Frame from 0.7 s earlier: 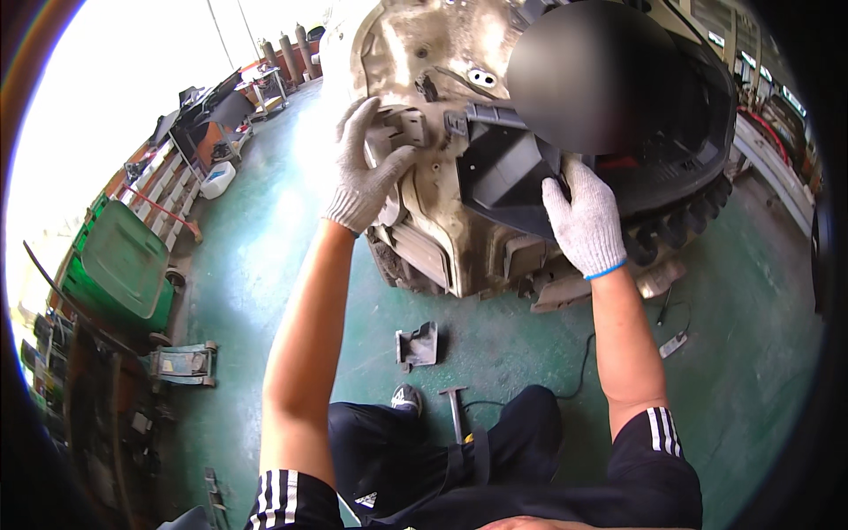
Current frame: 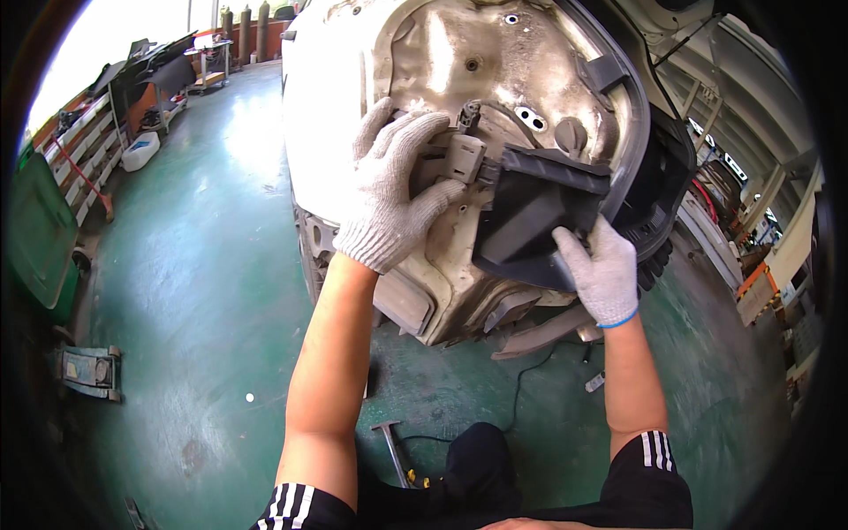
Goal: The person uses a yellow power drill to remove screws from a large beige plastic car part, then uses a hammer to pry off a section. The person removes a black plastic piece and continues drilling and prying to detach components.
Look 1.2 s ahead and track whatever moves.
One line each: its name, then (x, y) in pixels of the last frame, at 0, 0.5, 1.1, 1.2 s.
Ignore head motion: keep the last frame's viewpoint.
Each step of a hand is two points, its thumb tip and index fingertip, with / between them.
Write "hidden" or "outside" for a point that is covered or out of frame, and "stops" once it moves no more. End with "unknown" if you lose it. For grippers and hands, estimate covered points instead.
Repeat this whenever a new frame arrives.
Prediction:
black plastic cover piece: (541, 216) (544, 215) (517, 252) (519, 253)
left hand: (451, 188)/(441, 122) (456, 189)/(448, 125) (505, 130)/(498, 129) (507, 130)/(500, 130)
right hand: (561, 233)/(571, 215) (569, 229)/(577, 216) (551, 267)/(549, 253) (554, 269)/(550, 252)

